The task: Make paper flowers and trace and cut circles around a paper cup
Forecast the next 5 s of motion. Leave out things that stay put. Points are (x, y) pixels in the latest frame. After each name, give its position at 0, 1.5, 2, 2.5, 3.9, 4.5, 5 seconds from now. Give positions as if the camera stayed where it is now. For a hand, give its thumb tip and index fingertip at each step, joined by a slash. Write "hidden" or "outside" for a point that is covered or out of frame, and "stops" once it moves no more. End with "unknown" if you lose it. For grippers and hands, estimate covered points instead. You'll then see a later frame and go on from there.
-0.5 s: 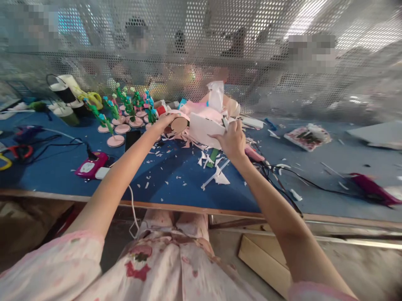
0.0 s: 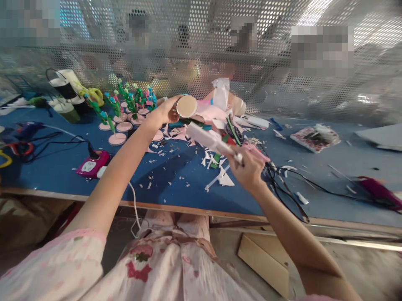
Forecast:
red and white paper cup: (186, 107) hidden (190, 122) (199, 99) (184, 137) stops
small pale pink paper sheet: (206, 138) (208, 111) (212, 139) (187, 142) (188, 157) stops
white marker pen: (238, 157) (232, 102) (240, 166) (205, 155) (224, 149) (222, 139) (219, 137)
right hand: (227, 155)/(225, 151) (216, 112)/(228, 111) (230, 157)/(230, 161) (207, 154)/(196, 152) (216, 151)/(208, 150) (214, 141)/(220, 140) (216, 140)/(212, 140)

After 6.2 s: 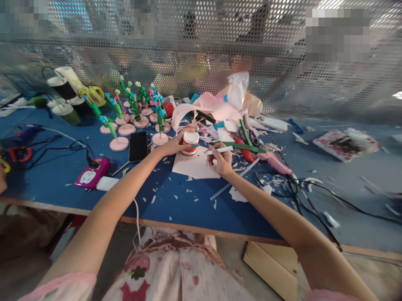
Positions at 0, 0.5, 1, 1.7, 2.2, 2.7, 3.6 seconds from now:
white marker pen: (219, 150) (217, 151) (215, 152) (203, 158) (204, 158) (211, 152) (212, 136)
right hand: (210, 146)/(210, 153) (208, 148)/(208, 154) (204, 152)/(206, 155) (192, 158)/(195, 160) (192, 157)/(197, 161) (201, 151)/(206, 156) (202, 134)/(207, 138)

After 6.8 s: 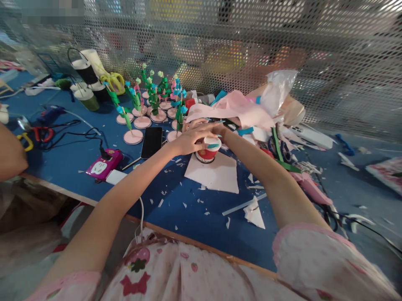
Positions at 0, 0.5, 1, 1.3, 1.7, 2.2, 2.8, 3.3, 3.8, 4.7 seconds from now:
white marker pen: hidden hidden hidden (239, 138) (240, 152) (227, 164) (201, 167) (191, 168) (193, 172) (247, 165)

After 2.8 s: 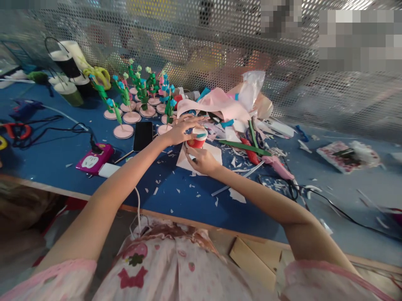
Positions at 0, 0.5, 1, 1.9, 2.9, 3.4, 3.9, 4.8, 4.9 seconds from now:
red and white paper cup: (197, 139) (198, 139) (197, 139) (197, 139) (200, 129) stops
white marker pen: (191, 156) (182, 158) (184, 161) (229, 150) (242, 143) (226, 151) (227, 154) (254, 142) (254, 144)
right hand: (188, 155)/(185, 156) (183, 157)/(179, 153) (188, 161)/(180, 155) (222, 145)/(222, 153) (238, 135)/(235, 141) (229, 150)/(223, 148) (227, 153)/(223, 158) (254, 139)/(248, 139) (252, 138)/(247, 140)

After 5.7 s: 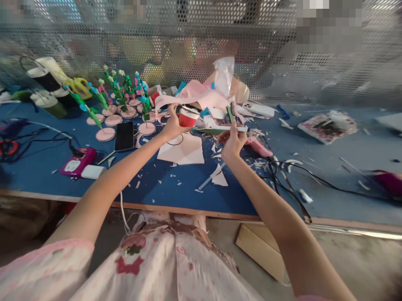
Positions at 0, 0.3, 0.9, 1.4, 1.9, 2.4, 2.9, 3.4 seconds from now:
red and white paper cup: (188, 117) (187, 130) (193, 137) stops
white marker pen: (231, 129) (232, 129) (228, 130) (229, 130) (228, 130) (228, 133) (225, 139) (213, 160)
left hand: (193, 129)/(184, 107) (190, 132)/(194, 118) (201, 135)/(205, 126) (200, 138)/(205, 127) (199, 139)/(203, 128) stops
right hand: (236, 118)/(230, 128) (237, 119)/(231, 128) (232, 121)/(230, 130) (233, 121)/(230, 131) (230, 121)/(229, 130) (229, 123)/(229, 135) (220, 130)/(221, 140) (198, 157)/(203, 159)

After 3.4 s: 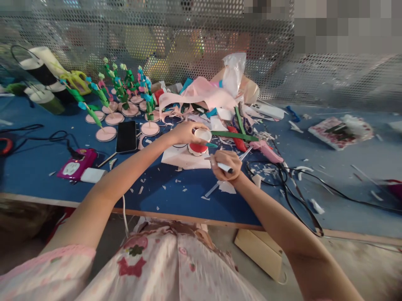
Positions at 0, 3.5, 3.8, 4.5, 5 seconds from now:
white marker pen: (222, 166) (241, 137) (234, 136) (213, 128) (213, 126)
left hand: (207, 145)/(208, 131) (208, 134)/(212, 127) (207, 133)/(211, 128) (206, 135)/(208, 129) (210, 134)/(213, 128)
right hand: (206, 163)/(210, 165) (235, 134)/(230, 133) (229, 135)/(225, 132) (220, 127)/(204, 122) (222, 124)/(205, 121)

